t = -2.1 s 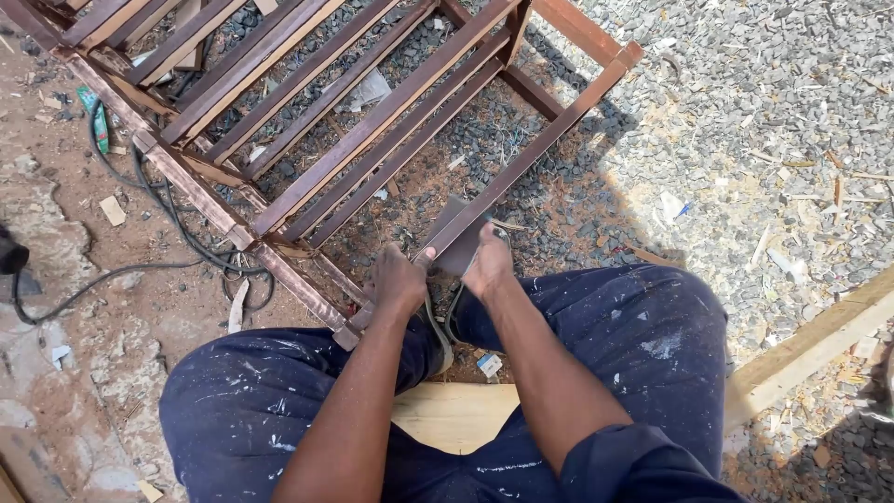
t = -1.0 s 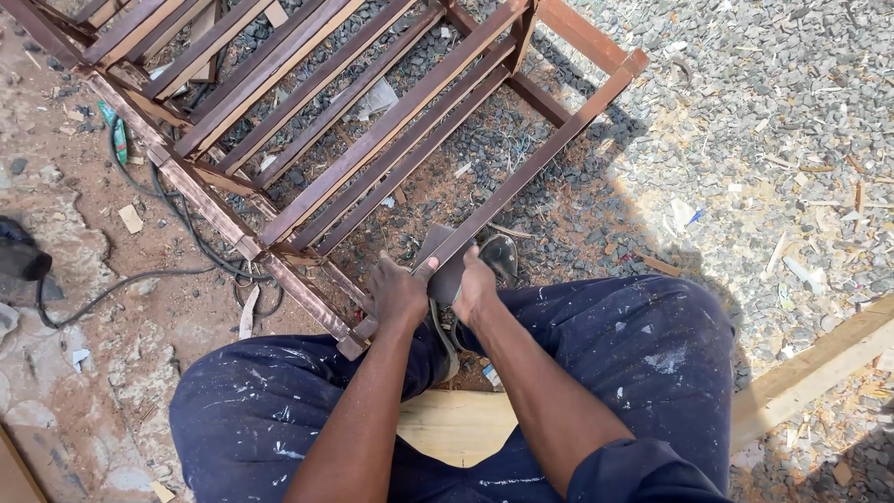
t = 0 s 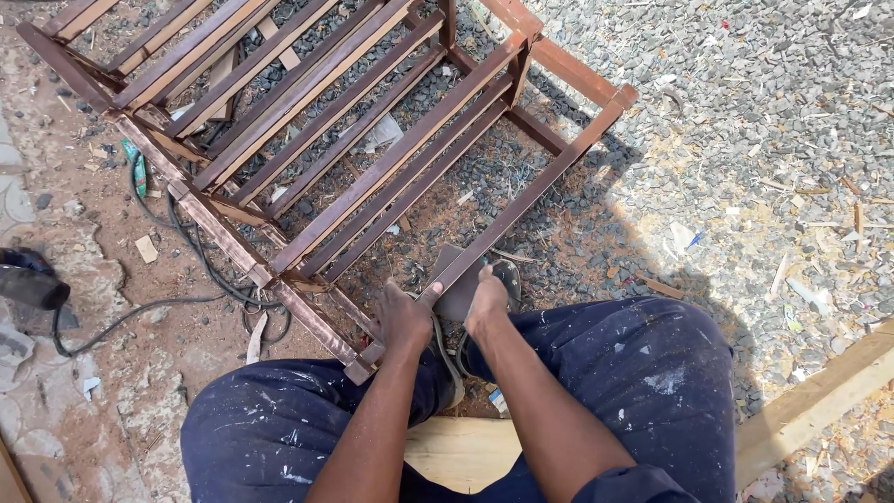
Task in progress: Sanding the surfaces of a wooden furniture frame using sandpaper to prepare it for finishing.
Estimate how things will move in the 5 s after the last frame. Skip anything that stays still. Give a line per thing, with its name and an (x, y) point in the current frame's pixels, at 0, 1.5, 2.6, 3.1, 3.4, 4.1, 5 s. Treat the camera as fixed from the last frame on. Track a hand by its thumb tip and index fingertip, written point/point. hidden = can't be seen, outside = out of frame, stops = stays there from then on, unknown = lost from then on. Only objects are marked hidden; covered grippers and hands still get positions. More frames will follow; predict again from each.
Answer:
folded gray-brown sandpaper: (458, 282) (444, 280) (488, 267) (535, 230) (545, 225) (518, 217) (527, 285)
left hand: (434, 279)/(389, 282) (436, 287)/(384, 285) (437, 287)/(375, 285) (446, 268)/(435, 287) (472, 238)/(470, 246) (421, 287)/(405, 313) (481, 240)/(476, 238)
right hand: (485, 259)/(480, 271) (503, 260)/(448, 255) (528, 250)/(501, 247) (546, 211)/(554, 220) (564, 210)/(575, 216) (532, 203)/(531, 211) (545, 282)/(540, 277)

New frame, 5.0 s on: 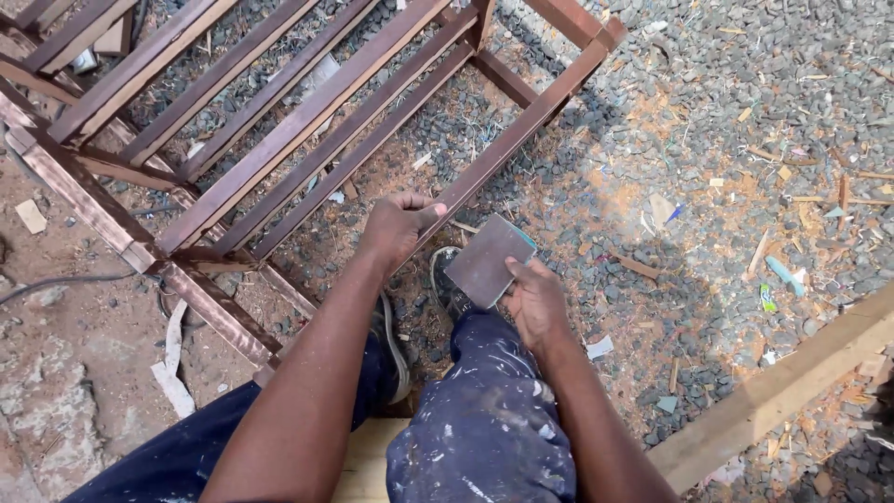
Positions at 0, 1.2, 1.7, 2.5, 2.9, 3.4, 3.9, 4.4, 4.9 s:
brown slatted wooden rack frame: (286, 119) (290, 115) (304, 111) (314, 113) (313, 112) (319, 108) (322, 108) (325, 114) (329, 129)
folded gray-brown sandpaper: (489, 261) (449, 250) (446, 242) (478, 213) (455, 239) (450, 241) (472, 212) (498, 202) (542, 245)
left hand: (438, 211)/(433, 208) (440, 188)/(395, 196) (452, 187)/(398, 192) (451, 190)/(401, 197) (456, 195)/(401, 204) (458, 192)/(403, 200) (456, 189)/(401, 196) (456, 196)/(396, 199) (462, 206)/(467, 197)
right hand: (508, 258)/(503, 252) (485, 220)/(458, 222) (487, 211)/(448, 205) (524, 190)/(486, 184) (497, 203)/(464, 217) (487, 209)/(457, 214) (518, 178)/(471, 184) (554, 171)/(505, 163) (565, 224)/(553, 230)

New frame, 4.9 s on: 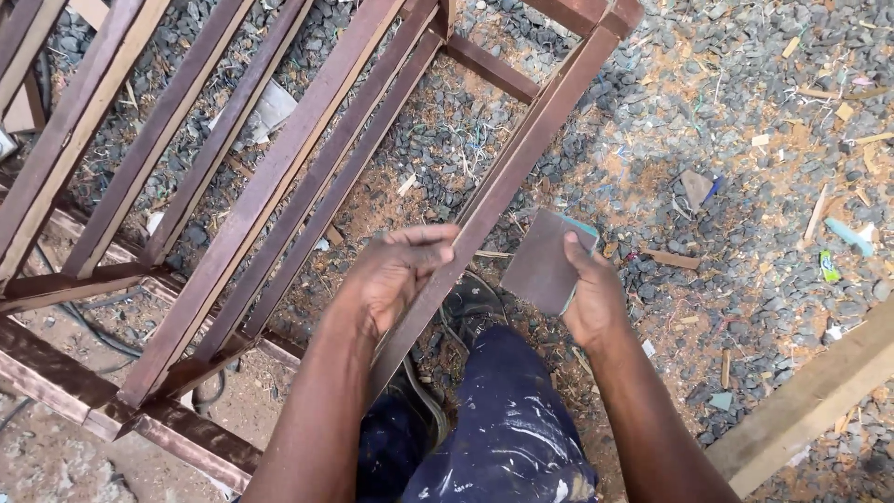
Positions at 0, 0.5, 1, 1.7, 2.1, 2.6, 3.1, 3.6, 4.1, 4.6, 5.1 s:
brown slatted wooden rack frame: (272, 189) (260, 198) (300, 201) (290, 203) (294, 214) (290, 219) (297, 221) (296, 228) stops
folded gray-brown sandpaper: (548, 261) (520, 267) (521, 225) (445, 275) (479, 205) (458, 240) (482, 176) (471, 245) (527, 144) (474, 252) (546, 113)
left hand: (448, 249)/(453, 230) (452, 285)/(452, 238) (412, 368)/(394, 338) (460, 333)/(420, 355) (469, 319)/(427, 349) (462, 322)/(424, 348) (462, 321)/(429, 347) (465, 331)/(410, 339) (461, 335)/(378, 304) (440, 339)/(372, 307) (460, 342)/(379, 308)
right hand: (571, 237)/(557, 239) (540, 244)/(531, 240) (511, 225)/(491, 205) (455, 279)/(426, 300) (469, 242)/(453, 231) (458, 297)/(421, 294) (455, 241)/(463, 240) (460, 284)/(469, 274) (504, 208)/(483, 199) (449, 323)/(436, 302) (522, 181)/(504, 174)

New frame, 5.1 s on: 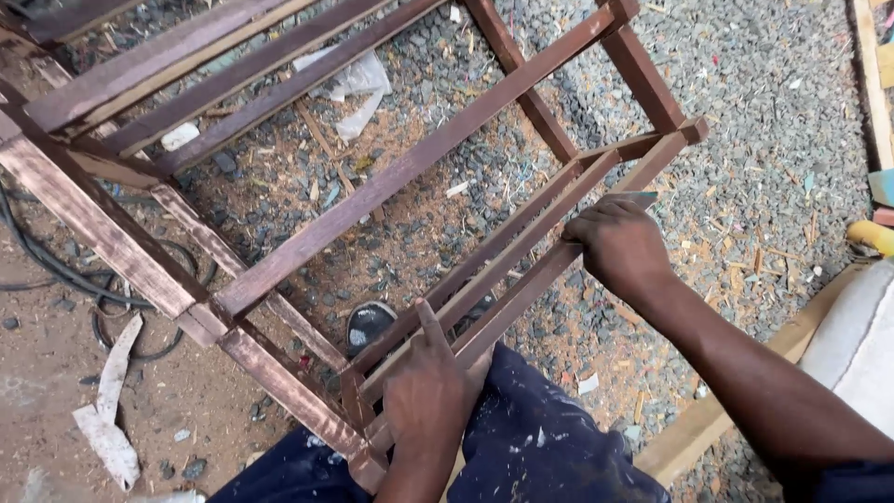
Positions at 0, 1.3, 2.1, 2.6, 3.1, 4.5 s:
brown slatted wooden rack frame: (360, 203) (380, 190) (355, 188) stops
folded gray-brown sandpaper: (626, 203) (524, 255) (476, 336) (434, 392) (431, 385) (472, 295)
left hand: (487, 353)/(412, 303) (489, 353)/(411, 301) (399, 421)/(377, 416) (406, 429)/(379, 410) (431, 409)/(357, 434) (427, 406)/(370, 349)
right hand: (586, 240)/(572, 230) (524, 249)/(521, 264) (466, 377)/(436, 362) (433, 411)/(406, 398) (444, 395)/(412, 378) (440, 290)/(479, 293)

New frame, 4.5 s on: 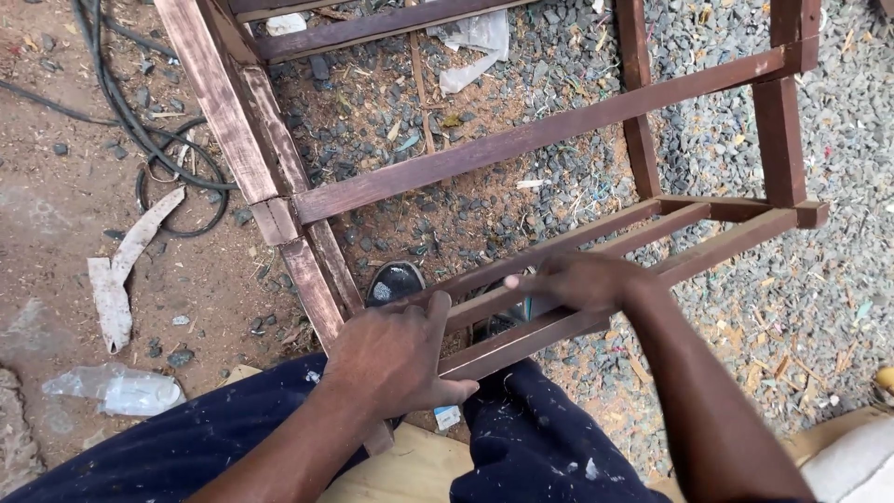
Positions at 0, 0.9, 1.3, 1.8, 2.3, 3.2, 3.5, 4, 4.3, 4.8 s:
brown slatted wooden rack frame: (468, 158) (483, 141) (479, 144) (473, 150) (476, 146) (466, 149) (459, 147) (459, 154) (464, 153) (513, 129)
folded gray-brown sandpaper: (538, 296) (654, 290) (656, 300) (779, 260) (639, 305) (674, 284) (730, 261) (686, 277) (651, 307) (601, 326)
left hand: (464, 386)/(425, 313) (540, 354)/(505, 332) (529, 356)/(496, 335) (535, 357)/(495, 341) (531, 356)/(493, 335) (531, 352)/(495, 328) (528, 352)/(491, 328) (524, 360)/(486, 342) (517, 365)/(480, 345) (578, 303)/(555, 284)
right hand: (514, 281)/(541, 297) (663, 329)/(595, 307) (589, 321)/(576, 310) (716, 265)/(704, 265) (622, 338)/(582, 309) (642, 297)/(617, 293) (677, 272)/(670, 275) (650, 289)/(635, 285) (611, 344)/(588, 330) (636, 328)/(627, 310)

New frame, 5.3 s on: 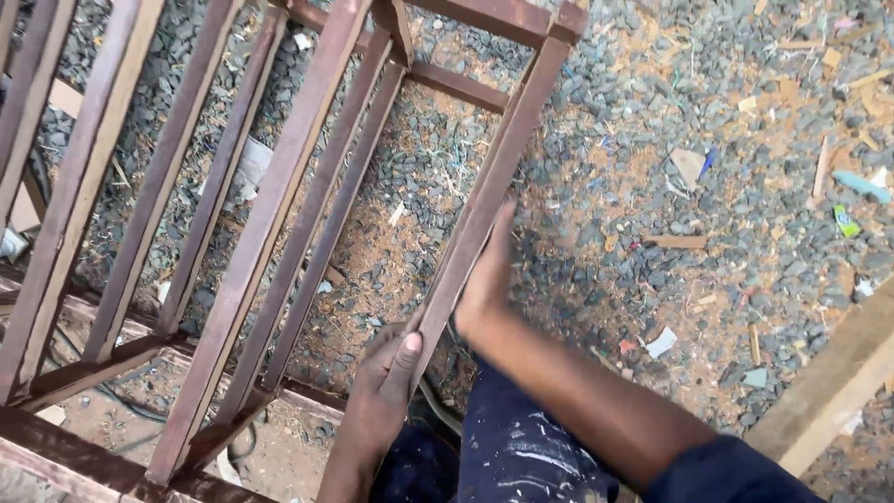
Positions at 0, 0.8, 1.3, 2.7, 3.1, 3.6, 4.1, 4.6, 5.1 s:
brown slatted wooden rack frame: (258, 224) (132, 252) (93, 195) (127, 263) (143, 252) (137, 244) (137, 241) (122, 268) (119, 261)
folded gray-brown sandpaper: (493, 275) (490, 267) (471, 264) (418, 328) (382, 419) (398, 385) (403, 377) (412, 355) (419, 368)
left hand: (413, 339)/(428, 311) (393, 358)/(371, 326) (358, 345)/(368, 335) (358, 400)/(352, 379) (347, 395)/(344, 371) (353, 394)/(348, 373) (347, 390)/(365, 403) (367, 383)/(379, 389) (373, 380)/(384, 382)
right hand: (518, 213)/(472, 199) (491, 252)/(511, 194) (477, 234)/(499, 215) (406, 309)/(415, 312) (364, 403)/(379, 398) (372, 369)/(390, 397) (381, 363)/(381, 353) (402, 338)/(397, 348) (409, 346)/(412, 337)

